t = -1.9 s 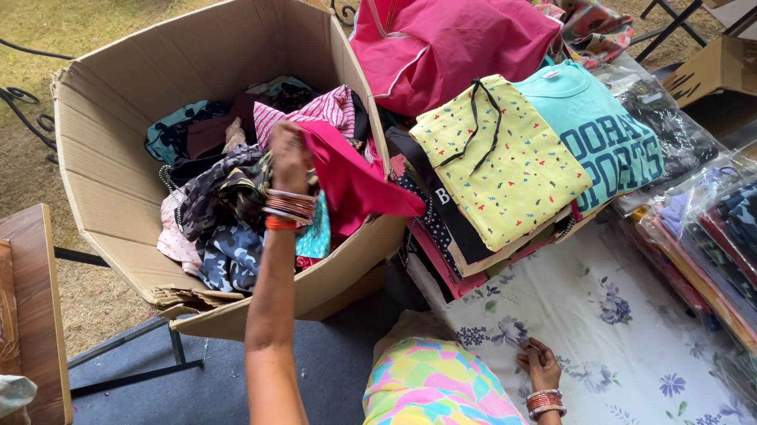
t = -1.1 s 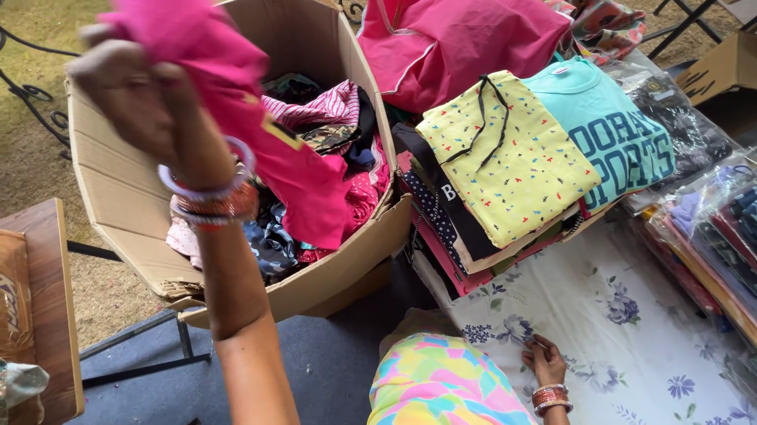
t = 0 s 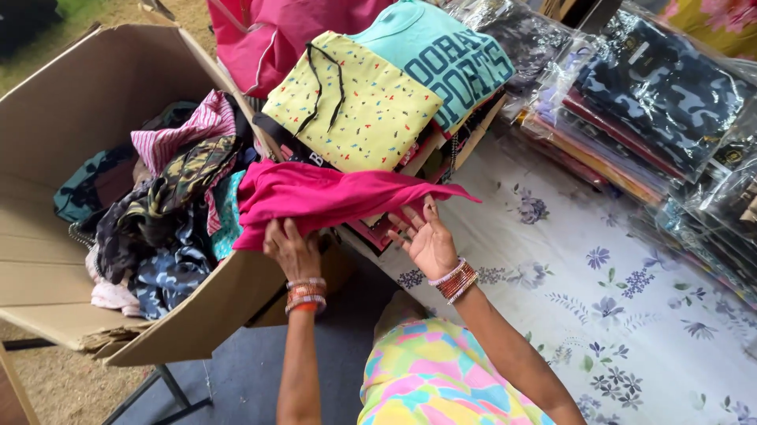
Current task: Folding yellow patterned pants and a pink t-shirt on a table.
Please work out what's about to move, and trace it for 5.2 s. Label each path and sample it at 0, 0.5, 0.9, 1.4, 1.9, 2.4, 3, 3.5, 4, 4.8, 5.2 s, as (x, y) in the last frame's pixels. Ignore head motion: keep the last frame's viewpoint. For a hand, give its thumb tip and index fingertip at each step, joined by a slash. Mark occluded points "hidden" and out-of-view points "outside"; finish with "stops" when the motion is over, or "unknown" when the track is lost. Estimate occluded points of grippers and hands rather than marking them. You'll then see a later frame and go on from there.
pink t-shirt: (325, 197) (347, 210) (486, 328) (587, 316) (550, 259) (571, 247) (600, 307) (556, 319) (550, 313) (540, 326) (545, 307)
left hand: (310, 233)/(293, 219) (351, 257)/(365, 241) (570, 348)/(596, 337) (754, 315)/outside (678, 239)/(717, 197) (565, 154)/(567, 149) (475, 263)/(493, 258) (455, 266)/(464, 241) (448, 281)/(455, 250) (502, 206)/(493, 211) (529, 194)/(522, 192)
right hand: (429, 209)/(422, 191) (404, 266)/(440, 218) (468, 299)/(453, 275) (499, 321)/(503, 291) (526, 339)/(537, 337) (687, 320)/(660, 303) outside outside outside (659, 373)/(678, 370) (658, 336)/(667, 336)

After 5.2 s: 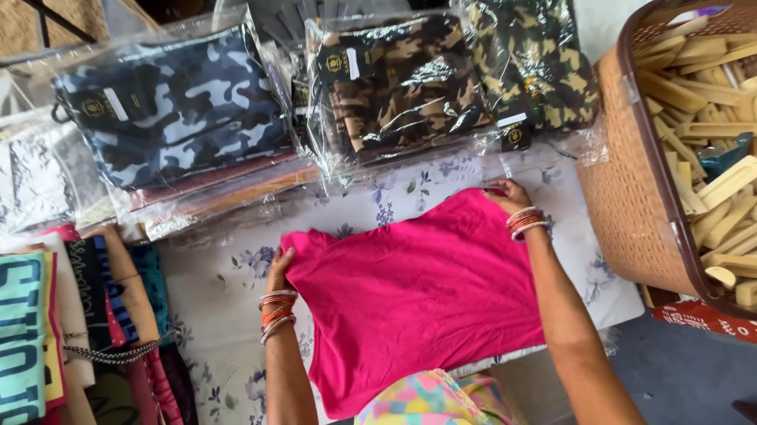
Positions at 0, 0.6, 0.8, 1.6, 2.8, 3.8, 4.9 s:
pink t-shirt: (414, 293) (408, 279) (412, 274) (420, 273) (411, 277) (409, 280) (405, 280)
left hand: (293, 249)/(291, 244) (277, 226)/(270, 222) (279, 221)/(275, 214) (287, 249)/(277, 247) (314, 374)/(300, 380) (306, 379)/(295, 385) (316, 348)/(290, 337)
right hand: (485, 194)/(488, 183) (514, 166)/(510, 155) (521, 161)/(516, 149) (522, 218)/(540, 203) (553, 319)/(572, 304) (555, 317)/(557, 315) (516, 282)/(527, 254)

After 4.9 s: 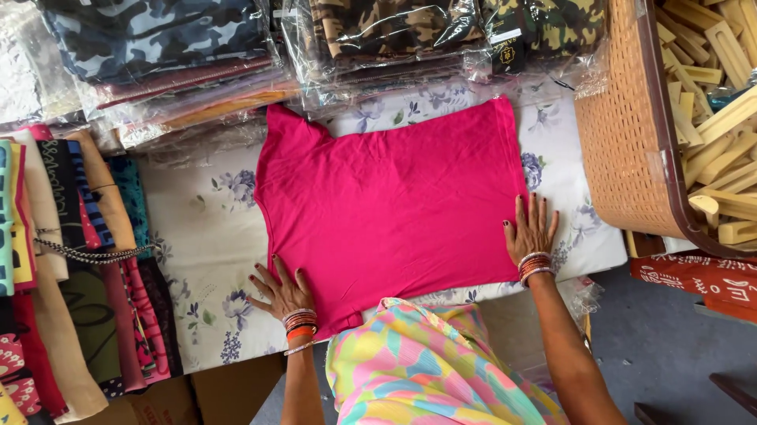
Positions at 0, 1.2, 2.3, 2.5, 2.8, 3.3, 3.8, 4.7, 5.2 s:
left hand: (299, 269)/(274, 257) (385, 218)/(370, 190) (357, 183)/(339, 159) (281, 173)/(262, 160) (266, 168)/(254, 169) (265, 164)/(255, 166) (275, 165)/(255, 157) (288, 159)/(261, 144) (339, 193)/(316, 173)
right hand: (504, 222)/(520, 194) (386, 227)/(378, 198) (377, 194)/(365, 169) (373, 153)/(368, 122) (374, 141)/(371, 108) (377, 141)/(373, 108) (376, 147)/(376, 115) (479, 109)/(501, 83) (405, 200)/(408, 168)

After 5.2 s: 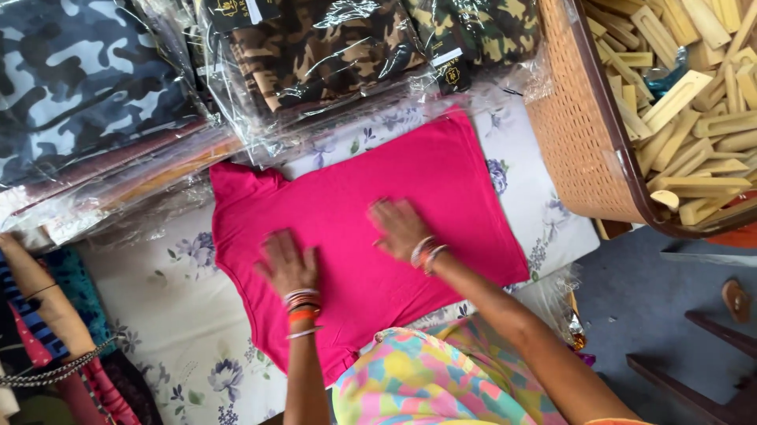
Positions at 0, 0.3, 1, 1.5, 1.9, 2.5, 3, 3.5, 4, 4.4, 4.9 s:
left hand: (310, 248)/(281, 233) (266, 265)/(234, 255) (366, 295)/(340, 272) (300, 326)/(269, 315) (335, 306)/(309, 286) (345, 299)/(329, 277) (330, 301)/(300, 285) (352, 290)/(322, 275) (296, 305)/(268, 292) (309, 286)/(280, 276) (295, 250)/(269, 233)
right hand: (378, 242)/(375, 210) (469, 195)/(487, 164) (367, 300)/(358, 268) (484, 257)/(507, 224) (410, 281)/(403, 247) (388, 362)/(359, 354) (459, 259)/(473, 228) (424, 271)/(436, 235) (447, 221)/(459, 191) (414, 229)/(427, 198) (430, 187)/(437, 156)

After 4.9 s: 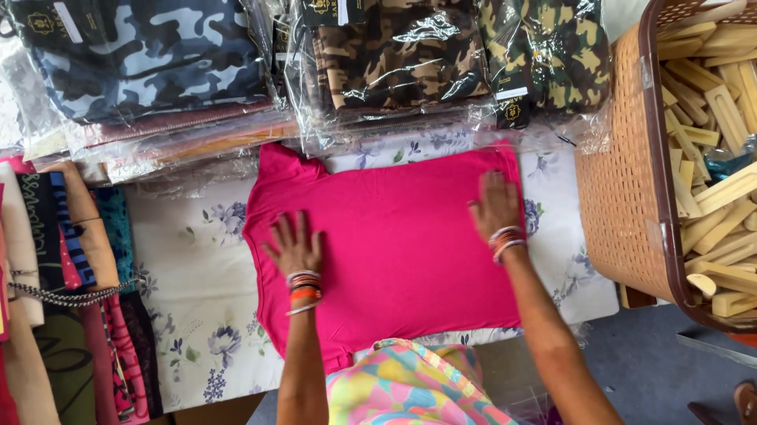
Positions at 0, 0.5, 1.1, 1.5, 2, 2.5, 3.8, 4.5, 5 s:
left hand: (322, 232)/(302, 210) (362, 226)/(338, 203) (296, 195)/(275, 175) (354, 205)/(332, 186) (290, 196)/(274, 177) (272, 199)/(237, 185) (280, 320)/(256, 307) (378, 316)/(359, 288) (298, 326)/(278, 308)
right hand: (467, 203)/(481, 175) (420, 218)/(429, 188) (479, 166)/(495, 138) (438, 186)/(453, 157) (441, 178)/(444, 148) (442, 177)/(445, 147) (499, 269)/(521, 242) (382, 320)/(381, 288) (519, 292)/(545, 269)

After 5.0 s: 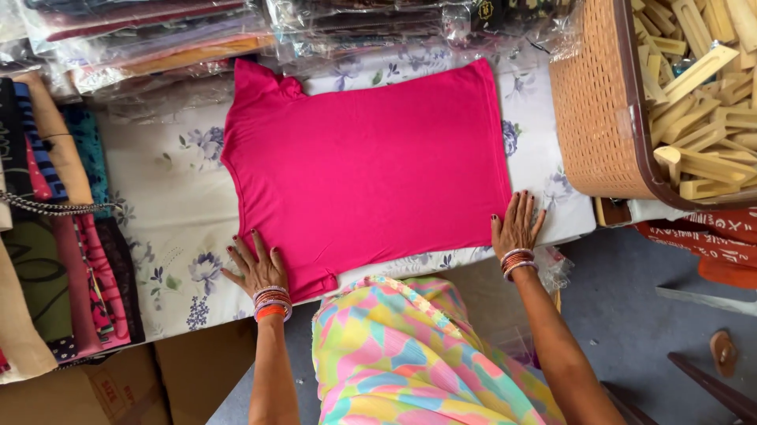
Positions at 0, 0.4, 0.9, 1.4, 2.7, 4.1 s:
left hand: (273, 248)/(253, 230) (359, 227)/(340, 202) (274, 228)/(256, 208) (364, 191)/(348, 162) (267, 129)/(247, 109) (269, 236)/(241, 221)
right hand: (491, 215)/(516, 191) (367, 240)/(363, 209) (473, 192)/(494, 166) (359, 202)/(356, 170) (453, 97)/(471, 69) (499, 205)/(526, 184)

